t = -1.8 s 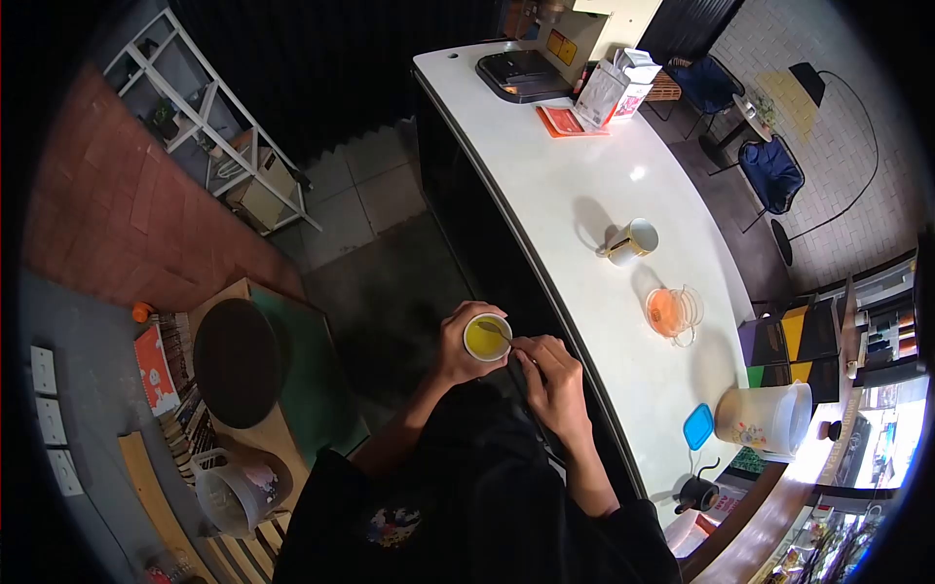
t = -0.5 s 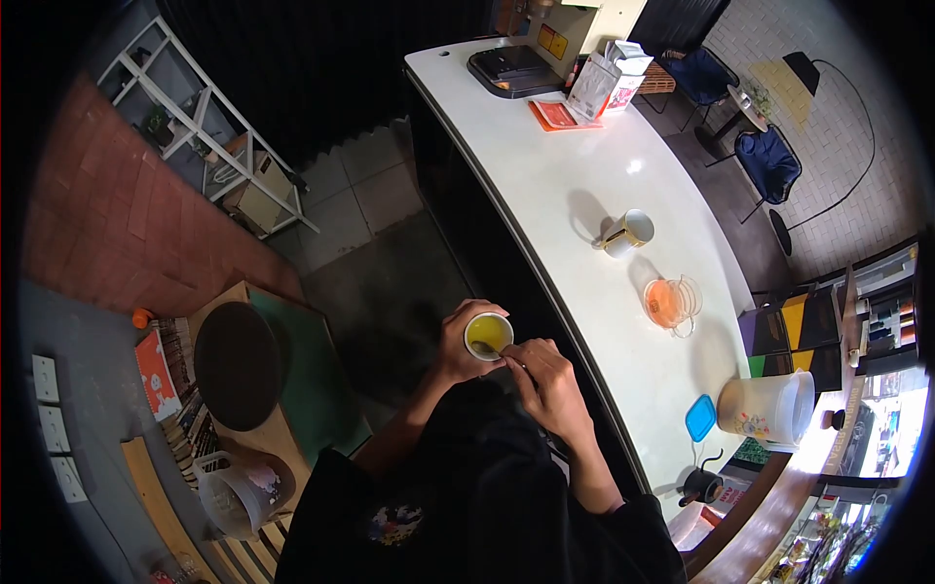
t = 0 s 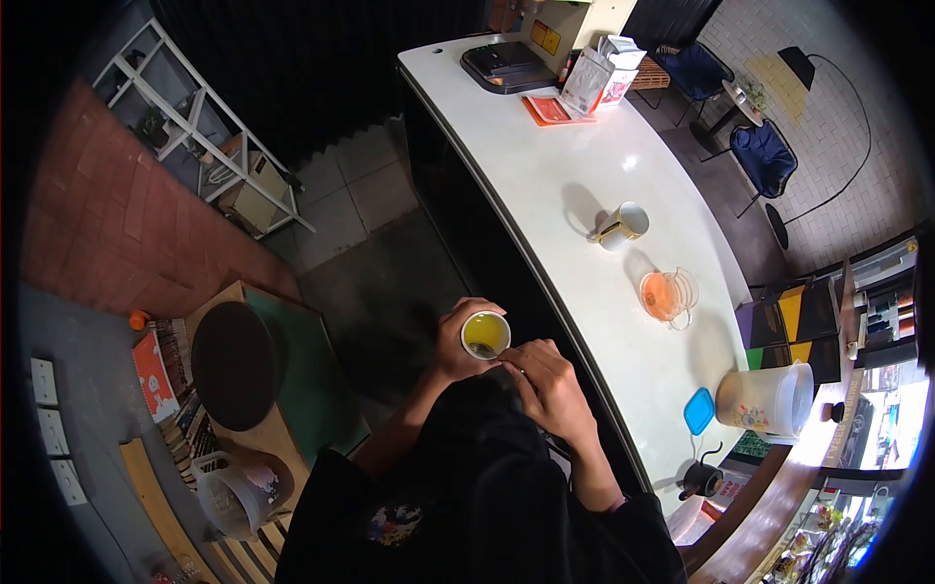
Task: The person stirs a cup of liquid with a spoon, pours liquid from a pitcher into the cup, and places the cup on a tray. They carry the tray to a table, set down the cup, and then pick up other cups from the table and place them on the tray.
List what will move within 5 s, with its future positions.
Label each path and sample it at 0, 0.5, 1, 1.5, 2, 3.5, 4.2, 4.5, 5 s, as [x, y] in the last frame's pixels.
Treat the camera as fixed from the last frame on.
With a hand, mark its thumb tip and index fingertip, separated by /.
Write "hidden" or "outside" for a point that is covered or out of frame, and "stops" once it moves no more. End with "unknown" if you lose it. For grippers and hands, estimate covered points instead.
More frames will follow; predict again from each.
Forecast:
teal cup with white interior: [485, 336] [486, 339] [488, 339] [479, 332] [450, 329] [457, 198] [534, 220] [554, 230] [575, 243]
metal spoon: [503, 356] [505, 360] [509, 337] [499, 326] [459, 317] [495, 153] [594, 195] [617, 208] [643, 232]
left hand: [516, 355]/[499, 312] [511, 355]/[502, 315] [513, 352]/[502, 314] [506, 344]/[492, 308] [481, 339]/[459, 305] [484, 204]/[467, 176] [556, 235]/[550, 205] [572, 247]/[570, 217] [591, 266]/[592, 235]
right hand: [511, 368]/[506, 357] [515, 368]/[514, 358] [514, 346]/[512, 335] [504, 334]/[502, 324] [472, 326]/[470, 315] [534, 174]/[529, 179] [622, 226]/[612, 227] [641, 242]/[630, 242] [661, 270]/[649, 267]

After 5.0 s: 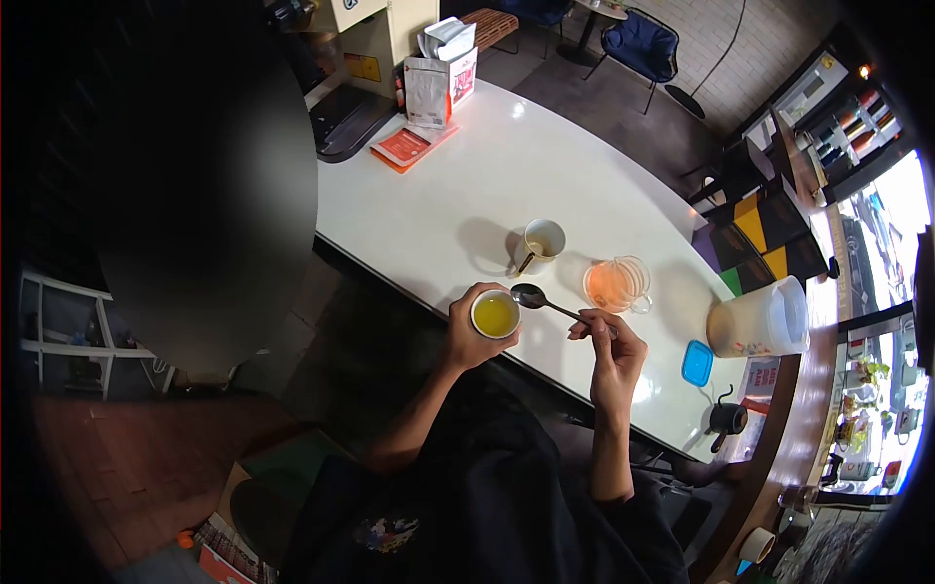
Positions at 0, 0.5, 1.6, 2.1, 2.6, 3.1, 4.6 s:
teal cup with white interior: [494, 314] [510, 314] [538, 330] [528, 332] [509, 324] [444, 325] [274, 541]
metal spoon: [557, 308] [579, 302] [654, 305] [642, 291] [635, 285] [618, 281] hidden
left hand: [521, 328]/[506, 295] [534, 326]/[524, 296] [558, 347]/[555, 315] [550, 344]/[546, 315] [534, 334]/[524, 306] [472, 328]/[451, 299] [284, 535]/[270, 555]
right hand: [596, 318]/[581, 314] [612, 320]/[599, 312] [675, 332]/[666, 322] [658, 290]/[650, 290] [662, 288]/[663, 283] [479, 317]/[471, 282] [282, 545]/[265, 539]

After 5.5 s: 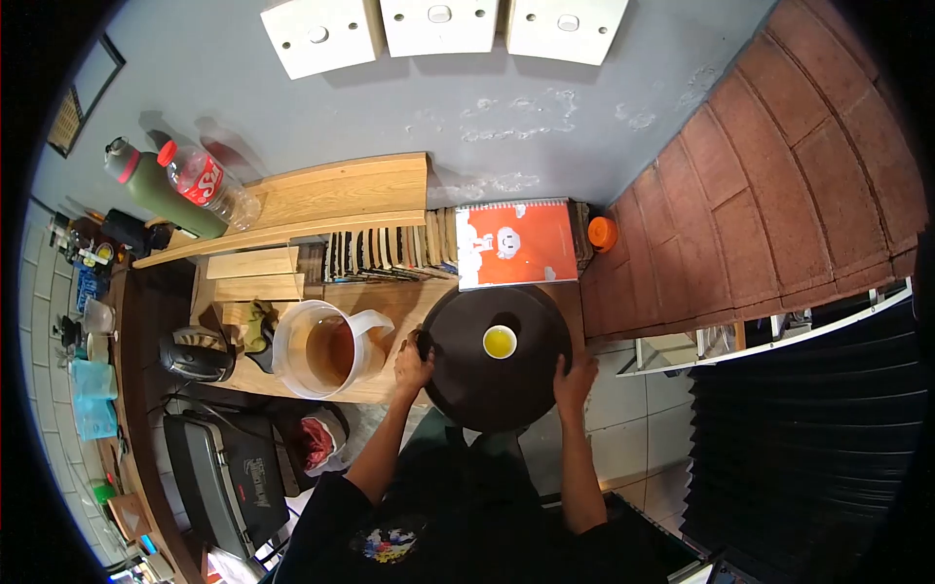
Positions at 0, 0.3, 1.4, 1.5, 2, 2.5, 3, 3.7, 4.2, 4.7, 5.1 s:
teal cup with white interior: [500, 342] [499, 341] [660, 466] [682, 479] [737, 511] [753, 529] [752, 573] outside outside outside outside
round dark brown serving tray: [495, 355] [495, 355] [647, 471] [667, 483] [722, 509] [744, 523] [748, 565] outside outside outside outside
left hand: [431, 351]/[415, 329] [430, 340]/[419, 328] [632, 418]/[626, 410] [669, 434]/[665, 427] [752, 457]/[749, 450] [783, 492]/[781, 478] [779, 542]/[777, 540] outside outside outside outside
right hand: [554, 355]/[576, 347] [556, 373]/[570, 375] [673, 517]/[666, 523] [682, 529]/[675, 534] [710, 564]/[704, 564] [716, 571]/[702, 572] outside outside outside outside outside

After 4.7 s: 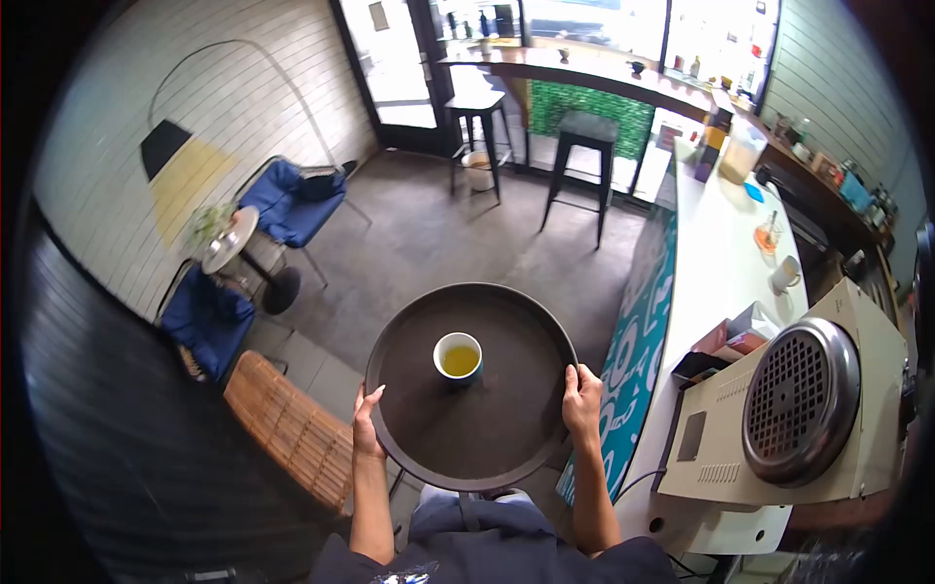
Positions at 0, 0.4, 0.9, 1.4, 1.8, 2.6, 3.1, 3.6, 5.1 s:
teal cup with white interior: [459, 359] [525, 241] [559, 155] [574, 113] [583, 85] [594, 73] [601, 74] [603, 73] [609, 69]
round dark brown serving tray: [472, 385] [526, 269] [555, 173] [572, 125] [581, 97] [591, 81] [598, 82] [603, 81] [607, 81]
left hand: [376, 392]/[375, 372] [433, 261]/[448, 260] [494, 156]/[505, 161] [520, 117]/[528, 120] [536, 92]/[542, 94] [556, 78]/[562, 79] [566, 81]/[571, 82] [572, 78]/[578, 81] [580, 80]/[583, 83]
right hand: [571, 365]/[570, 381] [614, 275]/[609, 289] [624, 189]/[618, 195] [626, 135]/[623, 137] [628, 104]/[626, 105] [635, 84]/[639, 91] [633, 74]/[649, 70] [638, 76]/[650, 74] [607, 71]/[610, 66]

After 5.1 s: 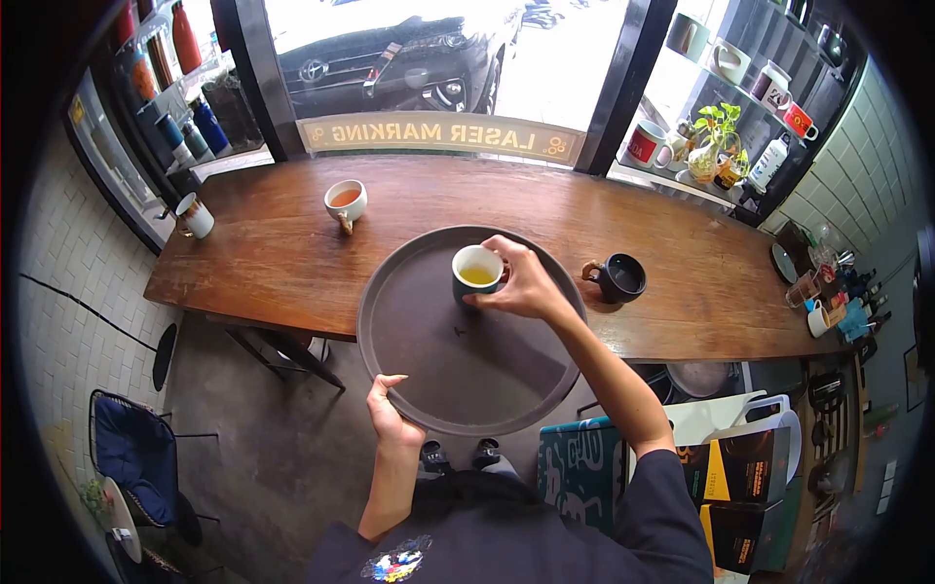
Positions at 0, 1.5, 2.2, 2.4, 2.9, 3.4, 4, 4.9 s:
teal cup with white interior: [476, 276] [560, 204] stops
round dark brown serving tray: [472, 330] [472, 336] [472, 353] [459, 369] [393, 435] [343, 480] [317, 483] [268, 469]
black mug with brown handle: [621, 277] [624, 275] [588, 274] [516, 320] [373, 427] [305, 495] [300, 476] [230, 471]
left hand: [394, 373]/[406, 360] [377, 373]/[395, 358] [389, 406]/[403, 390] [381, 429]/[394, 413] [335, 497]/[345, 481] [313, 542]/[317, 526] [309, 555]/[309, 537] [275, 537]/[280, 532]
right hand: [470, 298]/[479, 255] [613, 306]/[620, 253] [578, 309]/[573, 252] [522, 350]/[500, 286] [417, 433]/[363, 383] [360, 479]/[294, 466] [327, 488]/[330, 476] [259, 488]/[268, 495]

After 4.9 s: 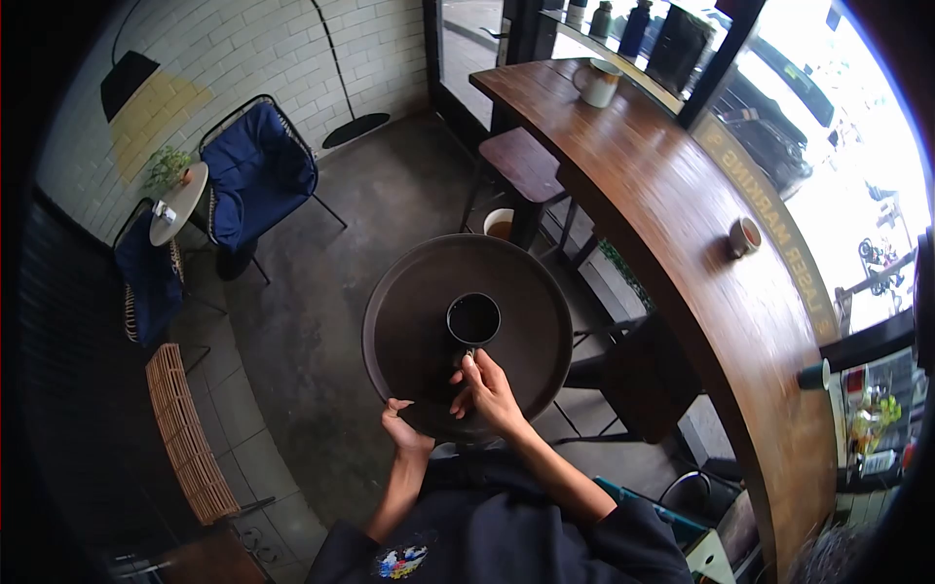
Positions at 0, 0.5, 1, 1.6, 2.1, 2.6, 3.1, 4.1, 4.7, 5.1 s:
round dark brown serving tray: [467, 337] [442, 263] [422, 260] [409, 259] [438, 297] [447, 300] [452, 301] [434, 296] [389, 278] [318, 297]
black mug with brown handle: [473, 321] [447, 241] [427, 224] [468, 198] [501, 230] [518, 247] [520, 242] [520, 226] [386, 222] [284, 290]
left hand: [393, 396]/[412, 399] [387, 331]/[397, 339] [369, 316]/[373, 320] [355, 287]/[361, 285] [390, 321]/[398, 319] [402, 325]/[412, 321] [408, 325]/[416, 322] [396, 323]/[403, 320] [359, 320]/[363, 313] [307, 365]/[309, 353]
right hand: [468, 356]/[459, 367] [458, 262]/[457, 279] [441, 233]/[437, 250] [475, 206]/[467, 217] [504, 238]/[498, 243] [520, 248]/[518, 253] [519, 244]/[521, 250] [526, 230]/[520, 233] [404, 214]/[412, 225] [297, 271]/[311, 275]

